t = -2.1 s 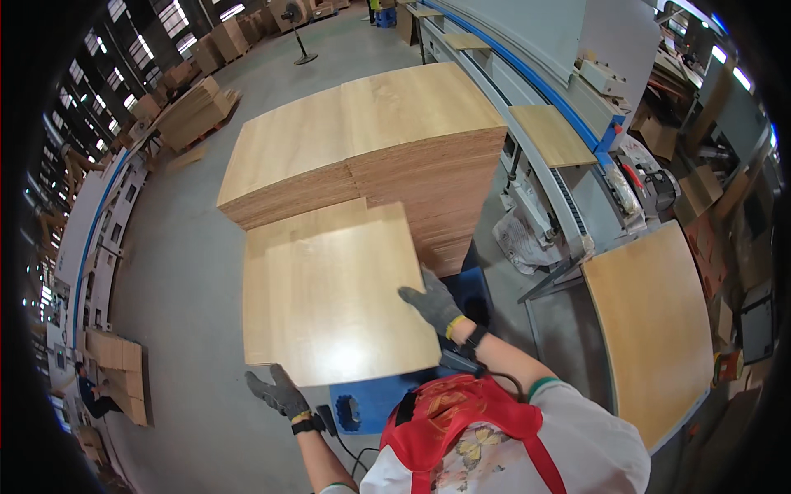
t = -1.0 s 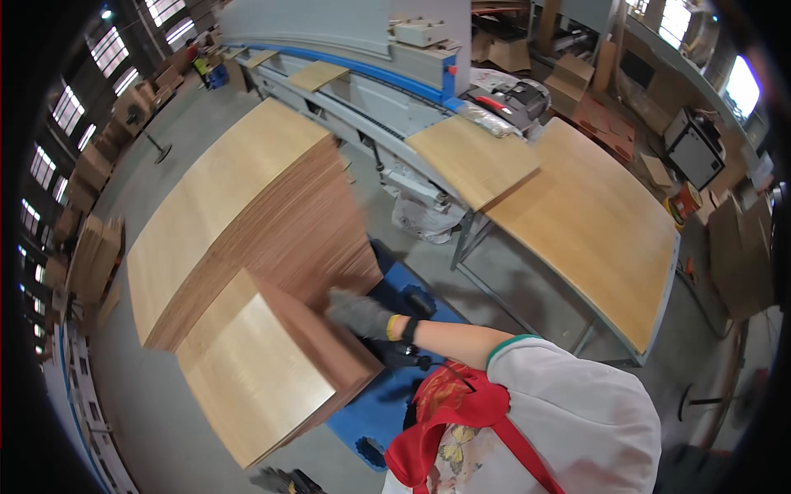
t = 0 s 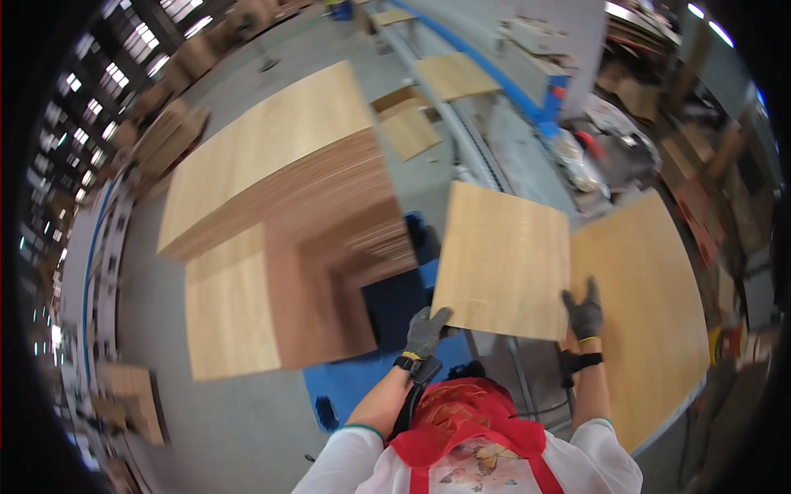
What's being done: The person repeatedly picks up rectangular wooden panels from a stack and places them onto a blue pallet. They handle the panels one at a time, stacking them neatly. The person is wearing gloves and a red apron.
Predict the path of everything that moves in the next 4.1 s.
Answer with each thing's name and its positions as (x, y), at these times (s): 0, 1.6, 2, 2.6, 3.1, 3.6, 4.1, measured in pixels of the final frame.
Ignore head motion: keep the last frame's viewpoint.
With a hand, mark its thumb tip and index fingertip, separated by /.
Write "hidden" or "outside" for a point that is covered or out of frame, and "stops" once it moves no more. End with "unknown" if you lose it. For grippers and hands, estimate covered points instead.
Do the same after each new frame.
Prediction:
light wooden panel: (504, 263) (225, 311) (225, 311) (225, 311) (225, 311) hidden hidden
light wooden panel: (456, 75) (456, 75) (542, 198) (511, 272) (313, 323) (224, 318) (219, 312)
left hand: (449, 309)/(451, 314) (266, 396)/(264, 394) (400, 354)/(401, 359) (456, 314)/(459, 315) (278, 387)/(276, 379) (198, 375)/(197, 380) (190, 369)/(197, 375)
right hand: (566, 292)/(580, 284) (404, 318)/(402, 309) (549, 244)/(533, 241) (567, 298)/(569, 289) (412, 337)/(412, 323) (269, 326)/(291, 293) (262, 322)/(284, 293)

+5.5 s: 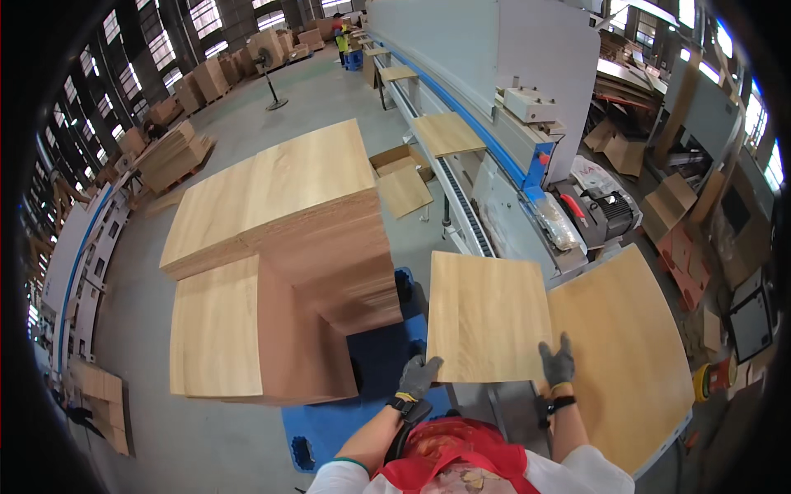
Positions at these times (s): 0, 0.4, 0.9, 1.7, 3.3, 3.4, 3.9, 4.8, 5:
light wooden panel: (488, 319) (387, 330) (213, 343) (210, 334) (210, 334) (210, 334) hidden hidden hidden
light wooden panel: (447, 133) (447, 133) (447, 133) (447, 133) (404, 336) (388, 334) (208, 344) (206, 330) (206, 330)
left hand: (440, 358)/(434, 367) (314, 386)/(315, 383) (179, 389)/(172, 392) (179, 391)/(180, 390) (342, 392)/(338, 390) (322, 396)/(319, 394) (173, 392)/(165, 396) (239, 416)/(240, 413) (321, 452)/(317, 448)
right hand: (519, 369)/(520, 354) (462, 368)/(461, 363) (267, 366)/(285, 337) (295, 365)/(292, 344) (481, 352)/(478, 351) (467, 352)/(464, 349) (253, 344)/(275, 317) (389, 354)/(387, 346) (484, 343)/(483, 338)

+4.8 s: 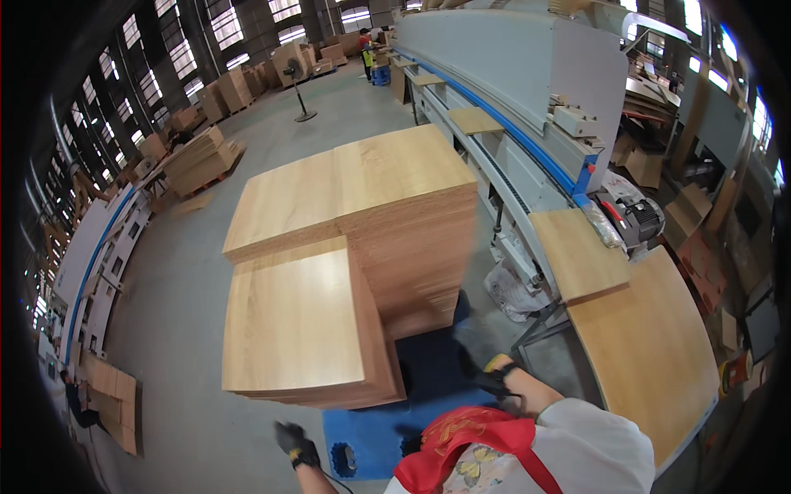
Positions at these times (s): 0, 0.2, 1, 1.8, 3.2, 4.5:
light wooden panel: (578, 253) (578, 253) (564, 296) (338, 333) (284, 319) (306, 314)
light wooden panel: (475, 120) (475, 120) (475, 120) (475, 120) (475, 120) (544, 314)
left hand: (293, 420)/(292, 417) (387, 451)/(382, 448) (519, 342)/(512, 350) (258, 405)/(248, 406) (210, 389)/(203, 381) (516, 348)/(498, 355)
right hand: (469, 341)/(467, 333) (547, 328)/(545, 325) (586, 332)/(589, 327) (405, 342)/(405, 324) (339, 330)/(354, 302) (579, 350)/(576, 345)

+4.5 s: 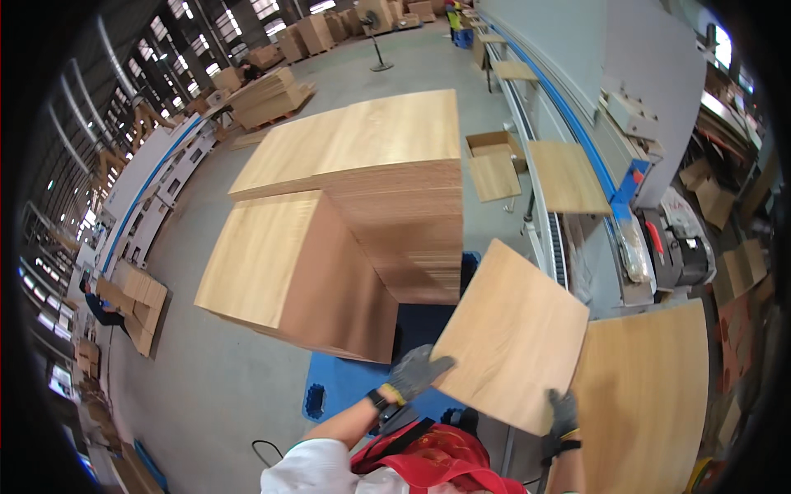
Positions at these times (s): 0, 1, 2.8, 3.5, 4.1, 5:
light wooden panel: (513, 336) (268, 260) (261, 253) (261, 253) hidden hidden
light wooden panel: (566, 175) (566, 175) (482, 367) (314, 309) (247, 259) (252, 248)
light wooden panel: (514, 70) (514, 70) (514, 70) (514, 70) (514, 70) (600, 284)
left hand: (454, 360)/(440, 359) (205, 295)/(201, 296) (441, 372)/(430, 369) (253, 336)/(256, 330) (200, 291)/(204, 291) (388, 390)/(390, 387)
right hand: (554, 391)/(556, 383) (291, 288)/(318, 267) (530, 381)/(528, 384) (426, 377)/(434, 365) (285, 273)/(317, 257) (583, 323)/(570, 320)

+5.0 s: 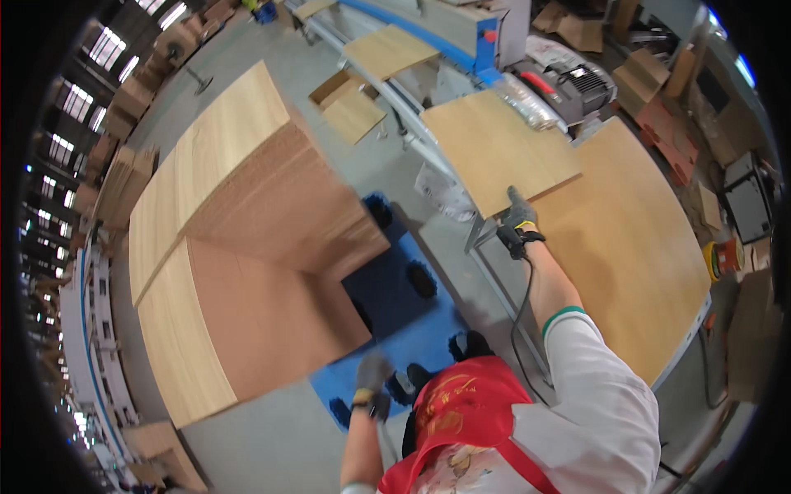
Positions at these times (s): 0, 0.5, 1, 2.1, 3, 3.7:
light wooden panel: (501, 148) (473, 221) (298, 324) (176, 353) stops
light wooden panel: (389, 52) (389, 52) (389, 52) (389, 52) (457, 209) (359, 420)
left hand: (385, 368)/(383, 364) (434, 281)/(437, 284) (264, 417)/(266, 409) (190, 430)/(188, 423) (474, 252)/(474, 250) (395, 426)/(398, 417)
right hand: (507, 191)/(494, 196) (552, 230)/(554, 226) (432, 319)/(426, 305) (261, 328)/(254, 311) (505, 267)/(504, 254) (470, 371)/(472, 363)

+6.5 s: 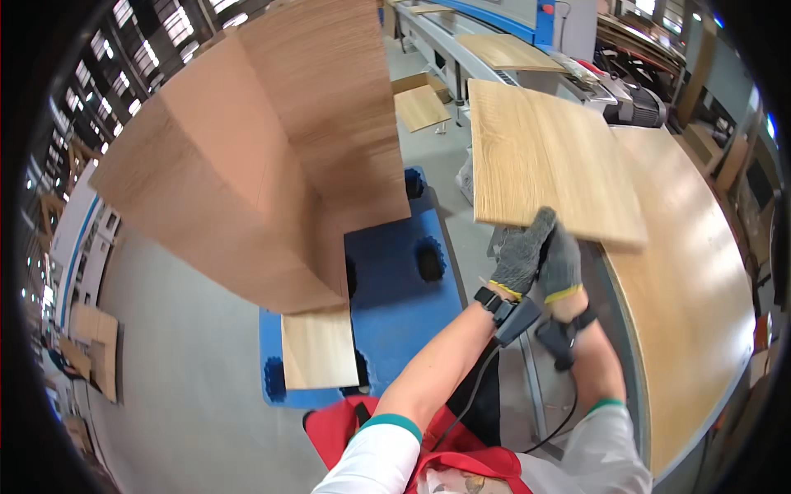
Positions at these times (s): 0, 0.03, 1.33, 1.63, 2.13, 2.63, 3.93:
light wooden panel: (550, 163) (540, 174) (303, 346) (315, 341) (315, 341) (315, 341) hidden
light wooden panel: (509, 52) (509, 52) (509, 52) (509, 52) (538, 83) (469, 226) (317, 339)
left hand: (531, 220)/(525, 215) (533, 216)/(527, 217) (329, 384)/(331, 389) (333, 386)/(331, 384) (371, 321)/(371, 313) (454, 289)/(445, 269) (296, 356)/(283, 355)
right hand: (549, 208)/(538, 205) (544, 232)/(531, 226) (398, 304)/(392, 299) (509, 218)/(508, 212) (550, 100)/(544, 103) (579, 286)/(558, 268) (369, 355)/(374, 344)

